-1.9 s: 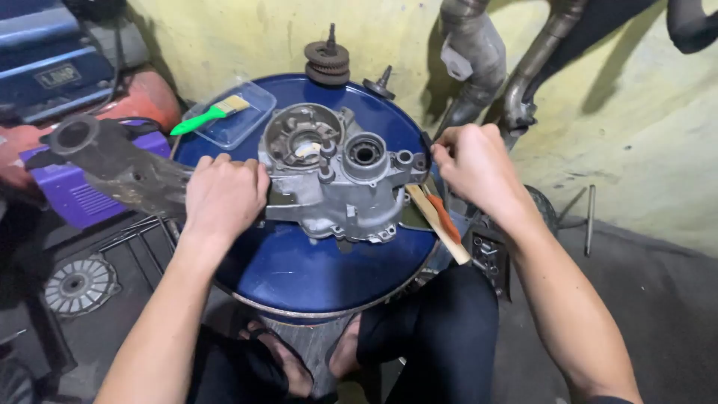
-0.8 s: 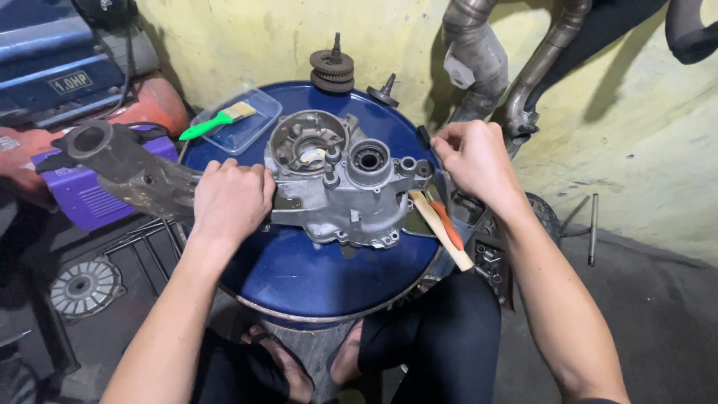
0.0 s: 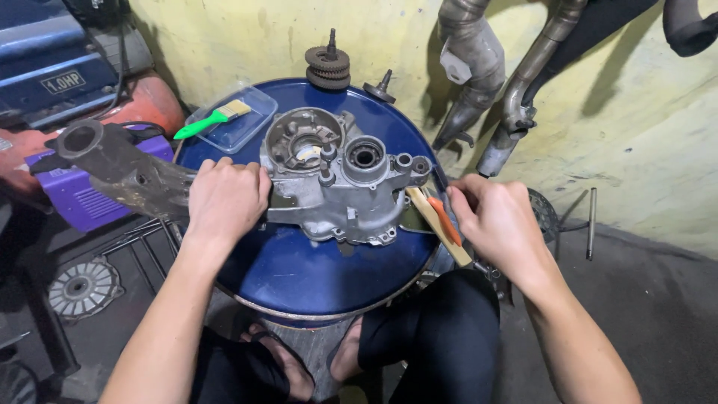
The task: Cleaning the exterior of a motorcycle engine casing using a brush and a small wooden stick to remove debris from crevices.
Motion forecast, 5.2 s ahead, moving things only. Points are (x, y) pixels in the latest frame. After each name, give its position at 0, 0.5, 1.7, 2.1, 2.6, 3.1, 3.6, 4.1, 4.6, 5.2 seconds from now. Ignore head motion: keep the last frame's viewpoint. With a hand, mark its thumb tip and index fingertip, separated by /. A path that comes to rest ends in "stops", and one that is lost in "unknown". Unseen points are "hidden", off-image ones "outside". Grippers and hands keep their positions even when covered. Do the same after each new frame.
small dark toothbrush-style brush: (447, 200) (430, 140) (420, 145) (417, 148) (453, 166) (422, 155) (422, 150) (449, 140) (409, 147) (447, 141)
right hand: (454, 196)/(448, 196) (435, 143)/(432, 144) (424, 147)/(423, 147) (426, 150)/(419, 144) (465, 170)/(466, 169) (425, 155)/(422, 153) (422, 147)/(412, 147) (458, 138)/(450, 131) (413, 143)/(408, 142) (450, 140)/(447, 132)

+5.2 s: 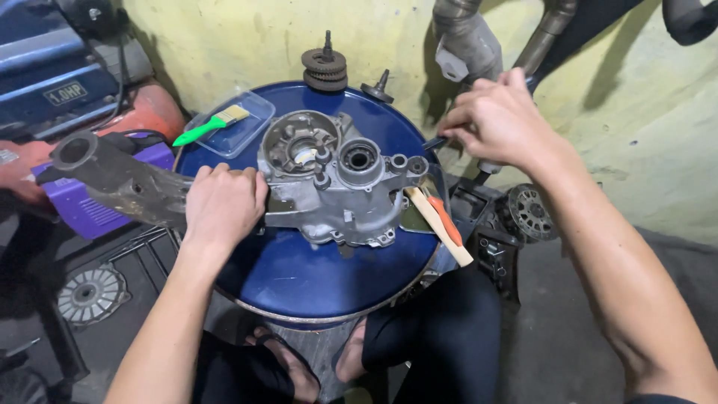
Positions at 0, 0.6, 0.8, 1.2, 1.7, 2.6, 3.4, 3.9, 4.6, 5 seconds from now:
small dark toothbrush-style brush: (442, 140) (408, 149) (415, 145) (438, 147) (414, 147) (446, 138) (421, 151) (432, 160) (400, 137) (419, 172)
right hand: (444, 139)/(442, 131) (406, 147)/(404, 148) (408, 146)/(407, 148) (446, 142)/(447, 143) (409, 149)/(409, 151) (448, 130)/(446, 127) (416, 149)/(417, 150) (450, 162)/(444, 167) (422, 147)/(408, 147) (432, 184)/(421, 180)

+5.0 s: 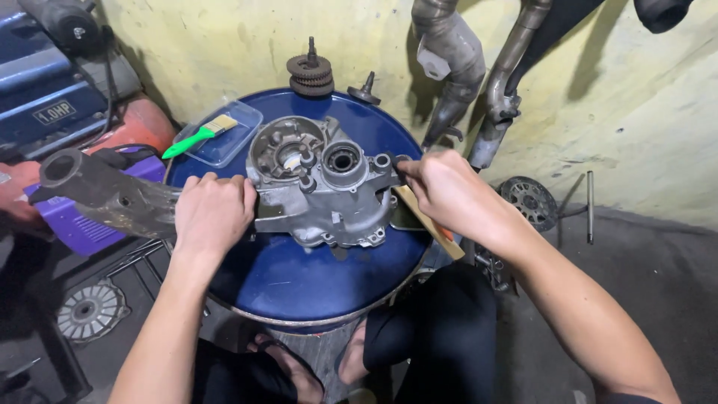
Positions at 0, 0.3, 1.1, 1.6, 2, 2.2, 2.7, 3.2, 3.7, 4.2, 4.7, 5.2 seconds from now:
small dark toothbrush-style brush: (401, 171) (419, 180) (383, 152) (416, 183) (389, 158) (376, 141) (423, 189) (390, 161) (397, 177) (405, 178) (384, 144) (426, 180)
right hand: (413, 182)/(403, 179) (439, 189)/(427, 183) (399, 167)/(385, 160) (434, 197)/(422, 195) (396, 172)/(383, 171) (392, 152)/(378, 148) (442, 199)/(430, 191) (394, 174)/(383, 173) (411, 182)/(398, 178) (420, 184)/(406, 181) (401, 154)/(388, 150) (440, 188)/(433, 186)

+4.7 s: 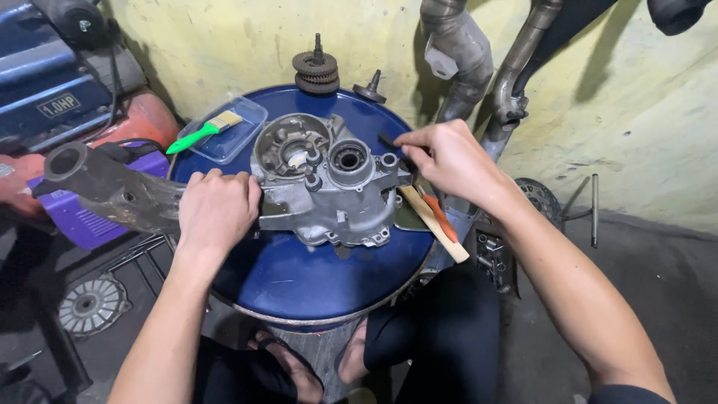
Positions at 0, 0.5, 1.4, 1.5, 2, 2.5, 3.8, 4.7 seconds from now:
small dark toothbrush-style brush: (392, 143) (433, 180) (387, 154) (395, 155) (432, 175) (380, 141) (400, 161) (414, 135)
right hand: (409, 153)/(396, 149) (448, 189)/(440, 186) (400, 166)/(388, 161) (411, 169)/(399, 164) (450, 185)/(435, 180) (394, 157)/(381, 154) (411, 176)/(406, 183) (394, 155)/(398, 150)

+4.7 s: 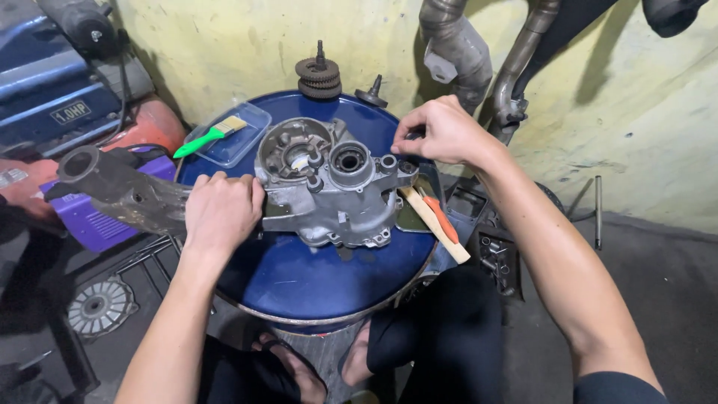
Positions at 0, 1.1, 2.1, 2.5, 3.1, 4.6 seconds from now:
small dark toothbrush-style brush: (413, 136) (409, 139) (424, 142) (407, 137) (425, 144) (430, 142)
right hand: (394, 155)/(397, 151) (391, 150)/(396, 147) (427, 138)/(433, 137) (392, 148)/(397, 148) (432, 142)/(437, 139) (428, 137)/(435, 128)

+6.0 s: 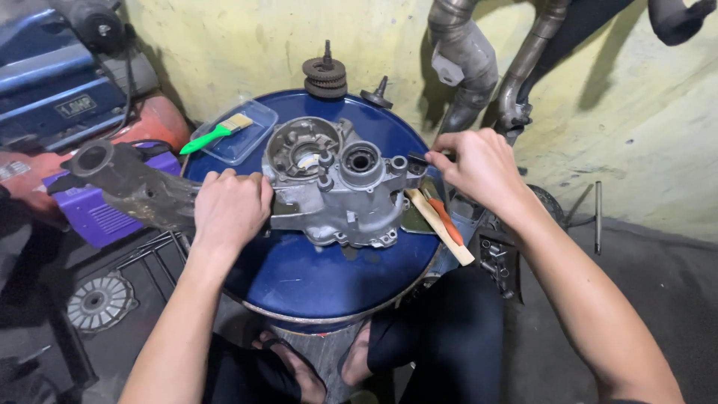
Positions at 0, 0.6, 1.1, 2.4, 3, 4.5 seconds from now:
small dark toothbrush-style brush: (424, 159) (458, 168) (409, 196) stops
right hand: (428, 161)/(429, 165) (472, 170)/(469, 176) (418, 204)/(415, 216) (416, 194)/(406, 205) (426, 203)/(419, 208) (421, 198)/(422, 208)

